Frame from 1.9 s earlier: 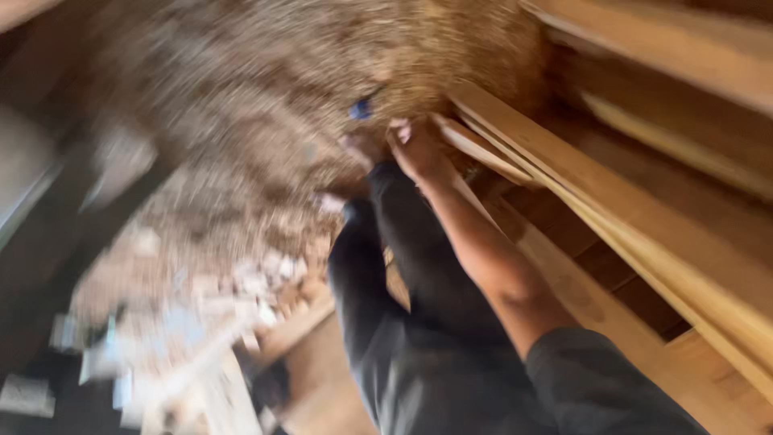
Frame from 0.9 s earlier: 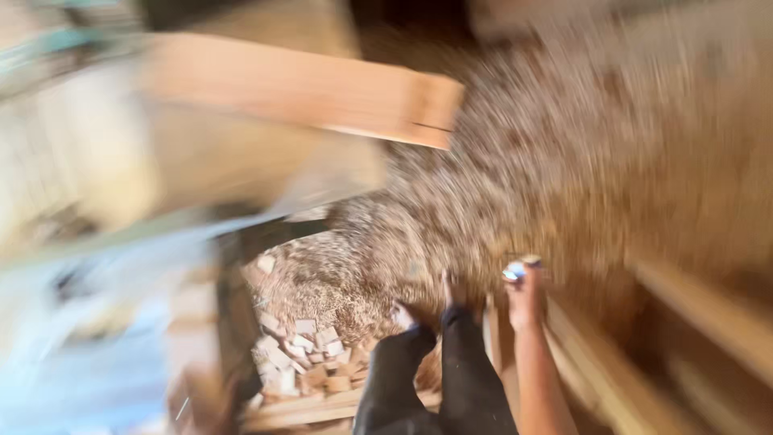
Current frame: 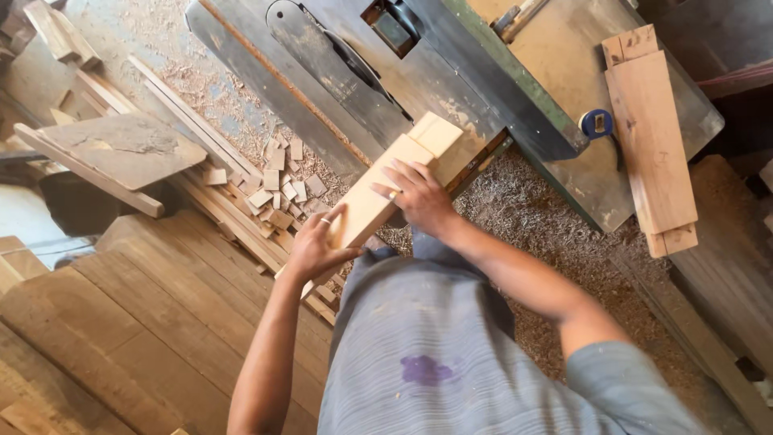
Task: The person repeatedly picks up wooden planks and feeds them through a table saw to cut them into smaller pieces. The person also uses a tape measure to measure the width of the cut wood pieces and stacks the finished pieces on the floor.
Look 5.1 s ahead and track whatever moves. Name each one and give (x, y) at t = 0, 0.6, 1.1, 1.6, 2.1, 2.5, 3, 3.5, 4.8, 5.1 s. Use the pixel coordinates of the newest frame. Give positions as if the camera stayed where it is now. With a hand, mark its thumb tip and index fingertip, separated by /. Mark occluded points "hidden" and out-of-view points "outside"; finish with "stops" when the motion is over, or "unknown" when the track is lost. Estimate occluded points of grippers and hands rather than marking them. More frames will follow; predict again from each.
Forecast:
pale wooden plank with tenons: (380, 191) (351, 186) (342, 185) (338, 184) (331, 173) (324, 200) (347, 143) (394, 193) (347, 192) (349, 171)
left hand: (362, 253)/(341, 206) (267, 252)/(265, 251) (255, 243)/(251, 240) (251, 239)/(248, 237) (245, 231)/(241, 230) (211, 244)/(228, 239) (307, 250)/(310, 248) (382, 287)/(332, 246) (309, 273)/(286, 227) (312, 258)/(288, 209)
right hand: (401, 191)/(373, 182) (378, 168)/(353, 168) (369, 163)/(347, 161) (363, 161)/(343, 159) (357, 149)/(336, 146) (361, 166)/(342, 166) (360, 195)/(348, 188) (409, 194)/(404, 207) (368, 198)/(340, 186) (358, 172)/(337, 168)

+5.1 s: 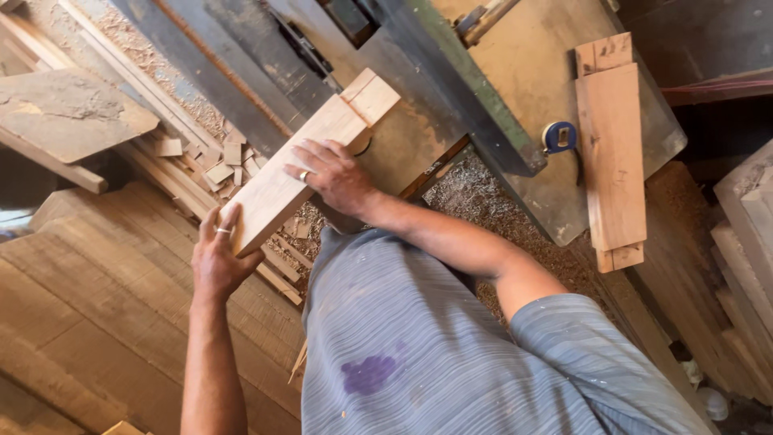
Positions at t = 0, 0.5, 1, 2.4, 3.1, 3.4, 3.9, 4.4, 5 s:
pale wooden plank with tenons: (304, 163) (299, 163) (288, 149) (91, 13) (72, 104) (64, 142) hidden hidden hidden
wooden plank with tenons: hidden hidden hidden outside outside outside (266, 268) (298, 235) (303, 229)
left hand: (262, 258)/(234, 206) (252, 255)/(226, 202) (247, 245)/(215, 193) (38, 23)/(65, 41) outside outside (268, 294)/(290, 277) (219, 293)/(250, 284) (240, 297)/(219, 287)
right hand: (309, 171)/(286, 166) (298, 169)/(279, 163) (288, 152)/(267, 152) (355, 164)/(347, 155) (287, 201)/(283, 190) (272, 233)/(272, 220) (301, 251)/(300, 233) (372, 200)/(366, 200) (376, 196)/(364, 184)

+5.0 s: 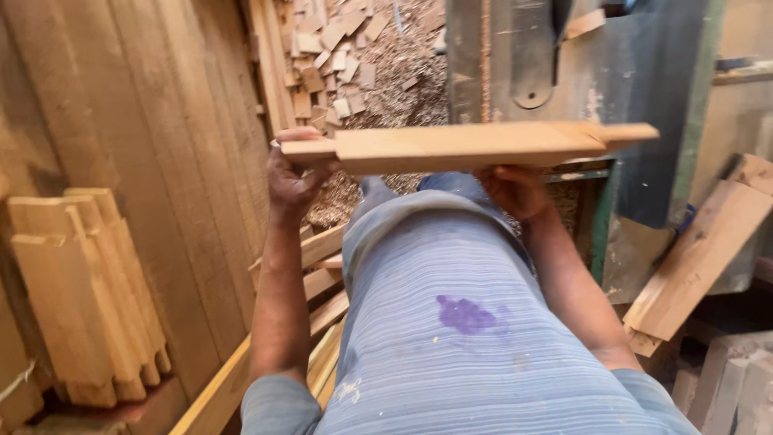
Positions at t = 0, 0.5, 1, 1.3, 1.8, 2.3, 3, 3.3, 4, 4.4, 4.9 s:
wooden plank with tenons: (465, 145) (450, 124) (469, 84) (472, 75) (474, 68) (480, 57) (544, 99) (467, 97) (492, 69) (486, 65) (480, 79)
left hand: (334, 165)/(314, 141) (309, 122)/(305, 114) (306, 76)/(302, 67) (304, 69)/(299, 62) (304, 61)/(300, 54) (306, 50)/(308, 54) (398, 147)/(404, 107) (358, 126)/(383, 98) (352, 112)/(382, 72) (349, 111)/(378, 68) (352, 95)/(344, 62)
right hand: (496, 167)/(493, 149) (448, 173)/(448, 144) (463, 97)/(443, 77) (465, 87)/(447, 68) (467, 78)/(446, 62) (473, 66)/(450, 51) (465, 126)/(455, 117) (428, 161)/(429, 152) (475, 85)/(459, 62) (471, 80)/(454, 59) (464, 86)/(446, 76)

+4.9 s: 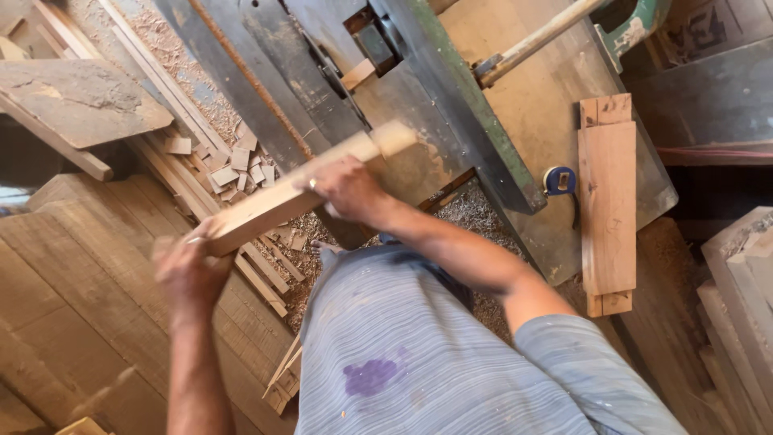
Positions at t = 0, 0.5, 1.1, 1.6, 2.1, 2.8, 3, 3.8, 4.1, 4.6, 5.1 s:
wooden plank with tenons: (302, 191) (233, 156) (308, 134) (396, 131) (398, 115) (313, 231) (309, 213) (155, 5) stops
wooden plank with tenons: hidden outside outside outside outside outside outside outside outside outside (149, 357)
left hand: (233, 241)/(212, 221) (250, 267)/(260, 246) (108, 174)/(154, 139) (253, 170)/(243, 163) (315, 199)/(307, 184) (286, 230)/(275, 231) (257, 188)/(244, 198) (277, 210)/(273, 211) (202, 293)/(179, 298) outside (201, 332)/(145, 324)
right hand: (316, 183)/(298, 183) (245, 222)/(237, 192) (329, 216)/(321, 180) (391, 222)/(391, 196) (380, 212)/(378, 188) (283, 172)/(274, 163) (293, 178)/(287, 171) (305, 173)/(299, 166) (294, 154)/(288, 149) (281, 178)/(281, 163) (260, 284)/(260, 253)

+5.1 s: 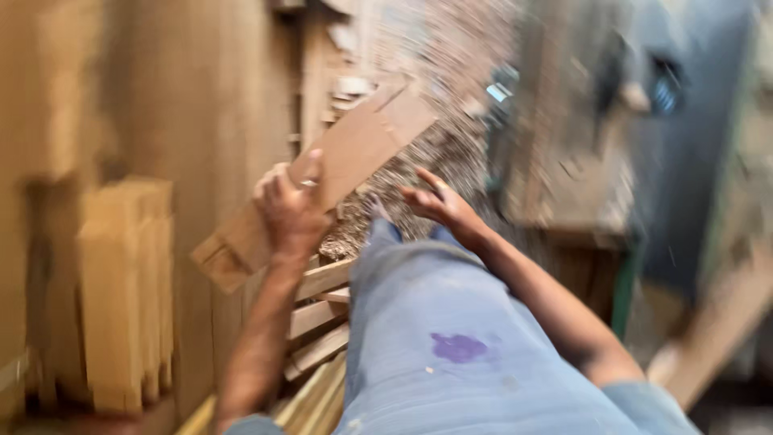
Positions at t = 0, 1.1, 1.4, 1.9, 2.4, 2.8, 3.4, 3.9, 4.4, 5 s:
wooden plank with tenons: (320, 181) (497, 157) (499, 148) (496, 144) (488, 141) (487, 130) (535, 153) (473, 162) (469, 138) (463, 123)
left hand: (326, 197)/(314, 152) (434, 162)/(459, 148) (439, 157)/(464, 139) (442, 153)/(469, 134) (442, 149)/(465, 131) (444, 137)/(465, 118) (467, 199)/(489, 164) (425, 196)/(455, 155) (431, 176)/(464, 127) (435, 159)/(465, 110)
right hand: (423, 196)/(419, 172) (519, 166)/(510, 145) (528, 155)/(516, 135) (532, 152)/(524, 132) (532, 147)/(521, 128) (541, 134)/(525, 119) (509, 196)/(496, 181) (510, 194)/(508, 170) (537, 149)/(524, 130) (544, 129)/(529, 111)

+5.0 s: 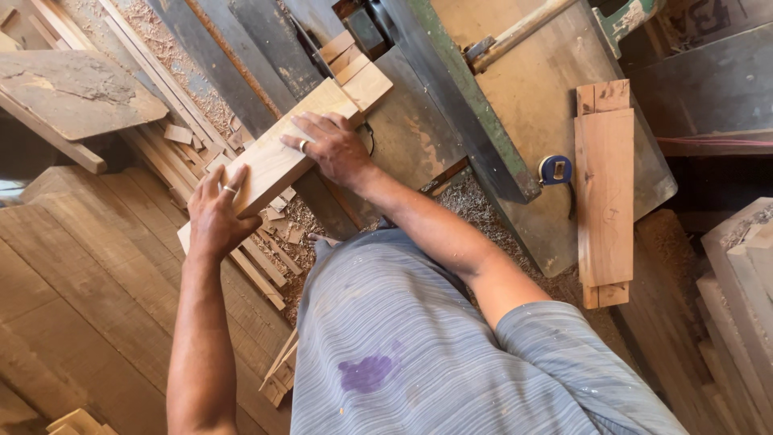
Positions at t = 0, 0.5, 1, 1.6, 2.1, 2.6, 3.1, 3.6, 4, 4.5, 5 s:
wooden plank with tenons: (285, 155) (197, 197) (272, 192) (279, 184) (177, 40) (175, 45) (175, 45) (175, 45) hidden hidden hidden
wooden plank with tenons: hidden hidden outside outside outside outside outside (61, 420) (240, 300) (292, 213) (286, 174)
left hand: (257, 223)/(244, 169) (223, 259)/(177, 260) (227, 263)/(254, 245) (256, 203)/(260, 201) (172, 78)/(183, 73) (235, 266)/(231, 266) outside (187, 395)/(154, 380) (270, 274)/(288, 252) (202, 253)/(204, 254) (182, 241)/(176, 233)
right hand: (307, 139)/(283, 135) (257, 225)/(257, 194) (235, 198)/(240, 216) (267, 185)/(269, 175) (281, 185)/(287, 182) (291, 159)/(300, 152) (279, 177)/(285, 168) (242, 275)/(229, 269) (302, 278)/(263, 277) (326, 195)/(300, 194) (308, 174)/(280, 173)

